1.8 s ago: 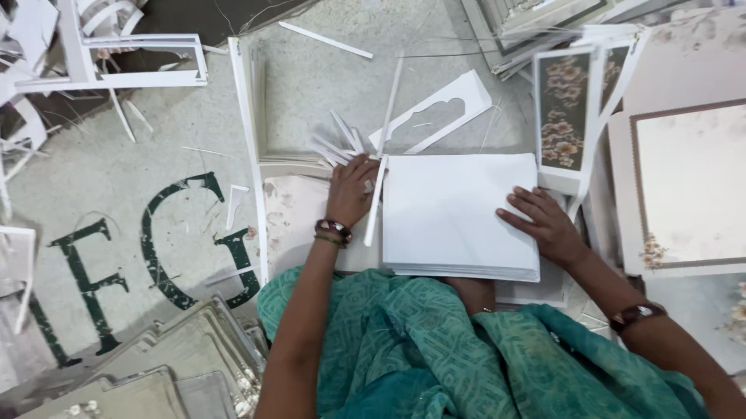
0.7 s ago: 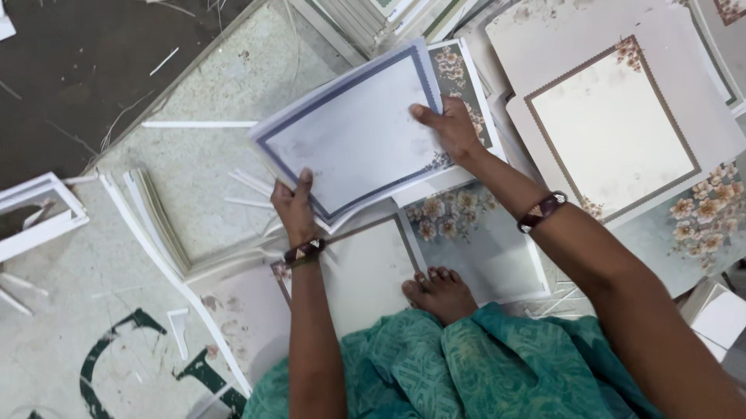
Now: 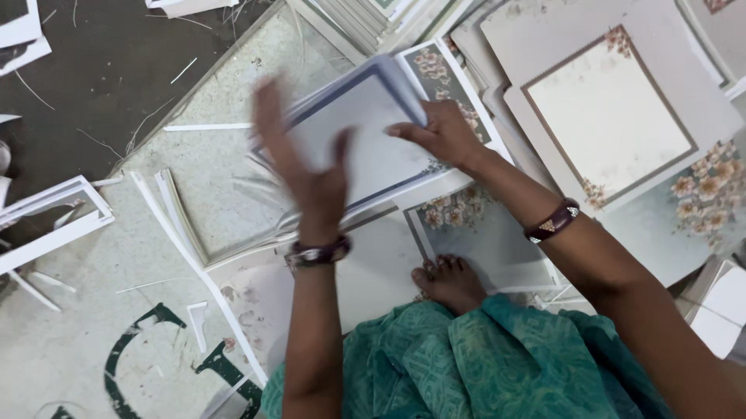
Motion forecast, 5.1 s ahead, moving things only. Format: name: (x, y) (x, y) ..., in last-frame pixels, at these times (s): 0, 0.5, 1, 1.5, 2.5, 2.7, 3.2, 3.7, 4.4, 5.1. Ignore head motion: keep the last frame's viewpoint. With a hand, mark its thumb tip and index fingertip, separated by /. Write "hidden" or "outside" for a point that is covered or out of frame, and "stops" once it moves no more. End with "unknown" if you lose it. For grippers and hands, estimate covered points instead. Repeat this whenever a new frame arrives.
stack of blue-bordered cards: (347, 134) (357, 144) (357, 144) (357, 144) (357, 144) (357, 144) (379, 140) (374, 152) (372, 162) (393, 193)
bunch of white paper trim strips: (262, 190) (262, 190) (262, 190) (262, 190) (262, 190) (262, 190) (262, 190) (262, 190) (262, 190) (267, 152)
left hand: (355, 126)/(285, 91) (456, 135)/(411, 123) (428, 141)/(417, 133) (439, 139)/(442, 125) (442, 124)/(439, 122) (447, 119)/(437, 123) (460, 134)/(457, 116) (287, 148)/(273, 131) (310, 132)/(311, 124) (269, 151)/(278, 148)
right hand: (393, 131)/(401, 123) (409, 175)/(410, 160) (426, 166)/(416, 134) (420, 158)/(419, 122) (433, 142)/(425, 86) (460, 69)/(449, 30) (345, 107)/(315, 83) (355, 112)/(330, 100) (365, 127)/(365, 112) (392, 167)/(382, 166)

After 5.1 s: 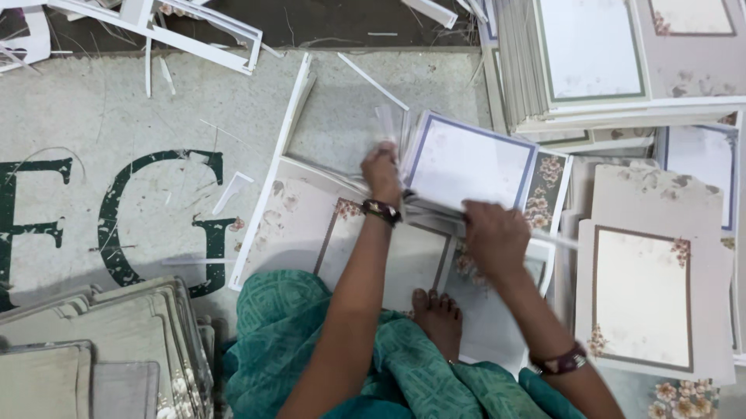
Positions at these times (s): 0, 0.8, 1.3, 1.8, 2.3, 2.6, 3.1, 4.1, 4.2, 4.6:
stack of blue-bordered cards: (484, 216) (496, 197) (491, 197) (481, 209) (494, 195) (455, 206) (509, 188) (607, 233) (635, 228) (548, 192)
bunch of white paper trim strips: (388, 134) (414, 129) (414, 129) (404, 151) (409, 155) stops
left hand: (382, 137)/(390, 140) (456, 154)/(459, 149) (438, 162)/(442, 158) (370, 149)/(377, 148) (374, 142)/(353, 116) (408, 218)/(405, 209) (450, 218)/(436, 200) (430, 263)/(408, 264) (448, 242)/(433, 233) (465, 231)/(445, 174)
right hand: (470, 211)/(465, 205) (508, 186)/(514, 178) (488, 181)/(492, 171) (470, 202)/(471, 188) (520, 181)/(524, 168) (452, 196)/(461, 191) (544, 174)/(552, 174) (377, 330)/(390, 322) (385, 322)/(394, 308) (671, 209)/(632, 222)

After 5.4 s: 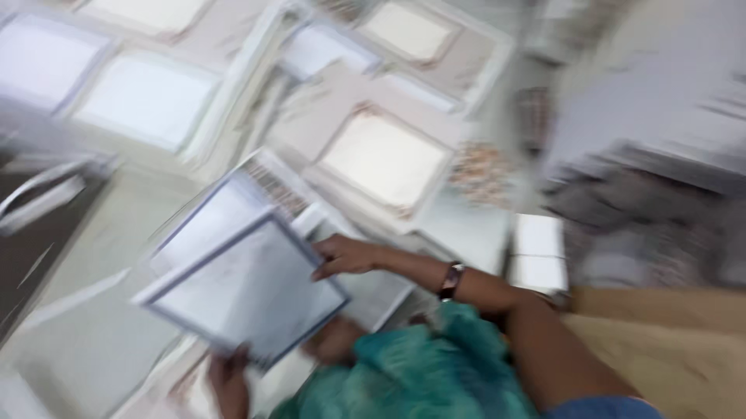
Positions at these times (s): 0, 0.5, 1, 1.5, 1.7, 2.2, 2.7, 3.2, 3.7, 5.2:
stack of blue-bordered cards: (245, 291) outside outside outside outside hidden hidden hidden hidden hidden
stack of blue-bordered cards: (210, 221) (210, 221) (210, 221) (210, 221) (210, 221) (210, 221) (232, 230) (228, 230) (215, 235) (211, 261)
bunch of white paper trim strips: (152, 293) (152, 293) (152, 293) (152, 293) (152, 293) (152, 293) (152, 293) (152, 293) (121, 283) (132, 304)
left hand: (246, 343)/(235, 334) (340, 317)/(342, 301) (297, 250)/(289, 238) (305, 241)/(302, 229) (291, 269)/(290, 257) (209, 292)/(208, 285) (240, 263)/(203, 262) (214, 264)/(179, 273) (158, 276)/(153, 271) (125, 307)/(127, 299)
right hand: (318, 276)/(333, 260) outside outside outside outside (251, 236)/(256, 226) (238, 228)/(214, 210) (205, 223)/(204, 206) (198, 241)/(198, 222) (208, 256)/(212, 257)

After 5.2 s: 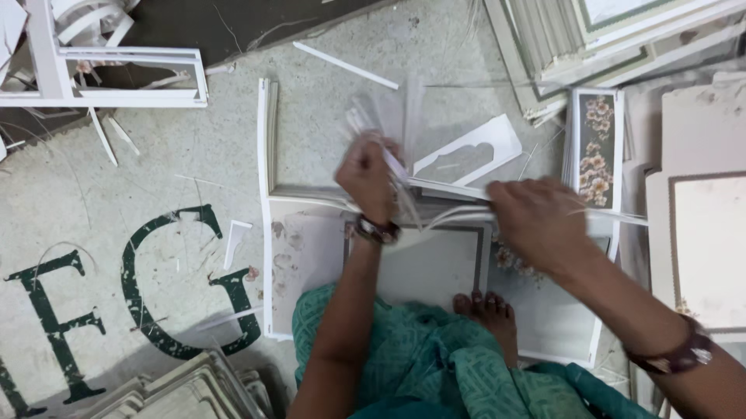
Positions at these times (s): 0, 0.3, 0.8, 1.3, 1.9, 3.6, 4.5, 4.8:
stack of blue-bordered cards: (501, 198) (521, 188) (520, 182) (524, 159) outside outside hidden hidden
bunch of white paper trim strips: (382, 140) (394, 124) (405, 131) (396, 128) (372, 136) (419, 144) stops
left hand: (378, 137)/(383, 130) (398, 143)/(387, 119) (436, 148)/(436, 161) (420, 153)/(414, 168) (369, 137)/(376, 150) (453, 264)/(460, 253) (404, 217)/(404, 200) (402, 229)/(407, 211)
right hand: (499, 187)/(498, 189) (518, 188)/(520, 178) (519, 176)/(534, 172) (496, 140)/(520, 129) outside outside (561, 335)/(566, 330) (473, 301)/(466, 285)

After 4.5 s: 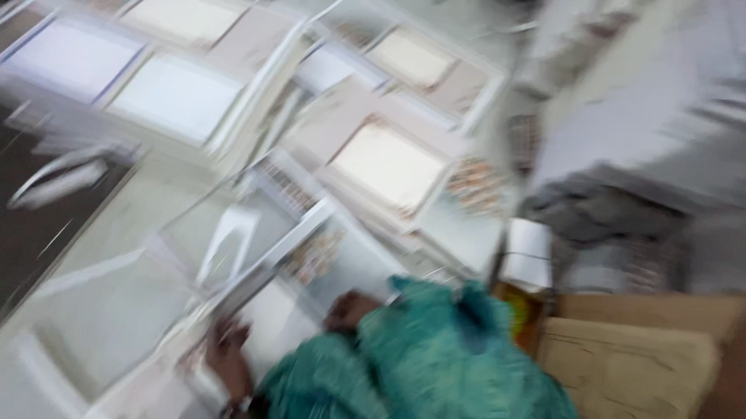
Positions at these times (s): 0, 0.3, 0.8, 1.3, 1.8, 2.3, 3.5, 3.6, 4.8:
bunch of dark floral tags: (286, 186) (286, 186) (286, 186) (279, 182) (275, 182) (279, 183) (274, 171) (276, 170) (274, 182)
left hand: (227, 322)/(219, 312) (237, 330)/(230, 316) (258, 236)/(251, 231) (271, 192)/(274, 190) (276, 197)/(265, 189) (280, 195)/(271, 192) (239, 144)/(257, 158) (239, 144)/(259, 155) (237, 156)/(249, 158)
right hand: (375, 282)/(376, 276) (341, 322)/(325, 318) (281, 199)/(282, 189) (279, 165)/(284, 160) (282, 162)/(284, 154) (280, 159)/(286, 156) (274, 131)/(274, 144) (271, 128)/(270, 149) (275, 175)/(276, 175)

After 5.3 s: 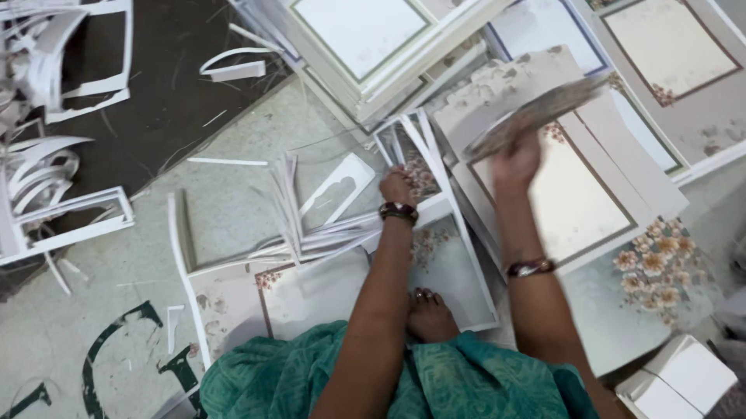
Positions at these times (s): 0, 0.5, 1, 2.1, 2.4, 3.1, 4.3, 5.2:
bunch of dark floral tags: (536, 116) (521, 195) outside hidden hidden hidden hidden hidden
bunch of dark floral tags: (414, 166) (401, 163) (398, 162) (411, 148) (414, 146) (414, 153) (409, 179) (419, 183)
left hand: (401, 155)/(407, 150) (406, 175)/(407, 167) (397, 169)/(394, 167) (414, 171)/(408, 171) (417, 169)/(412, 172) (413, 161)/(404, 151) (390, 160)/(399, 146) (406, 178)/(418, 169)
right hand: (530, 109)/(523, 95) (526, 206)/(530, 190) outside (414, 132)/(431, 112) (431, 134)/(437, 120) (447, 162)/(442, 169) (436, 159)/(429, 160) (442, 144)/(433, 166)

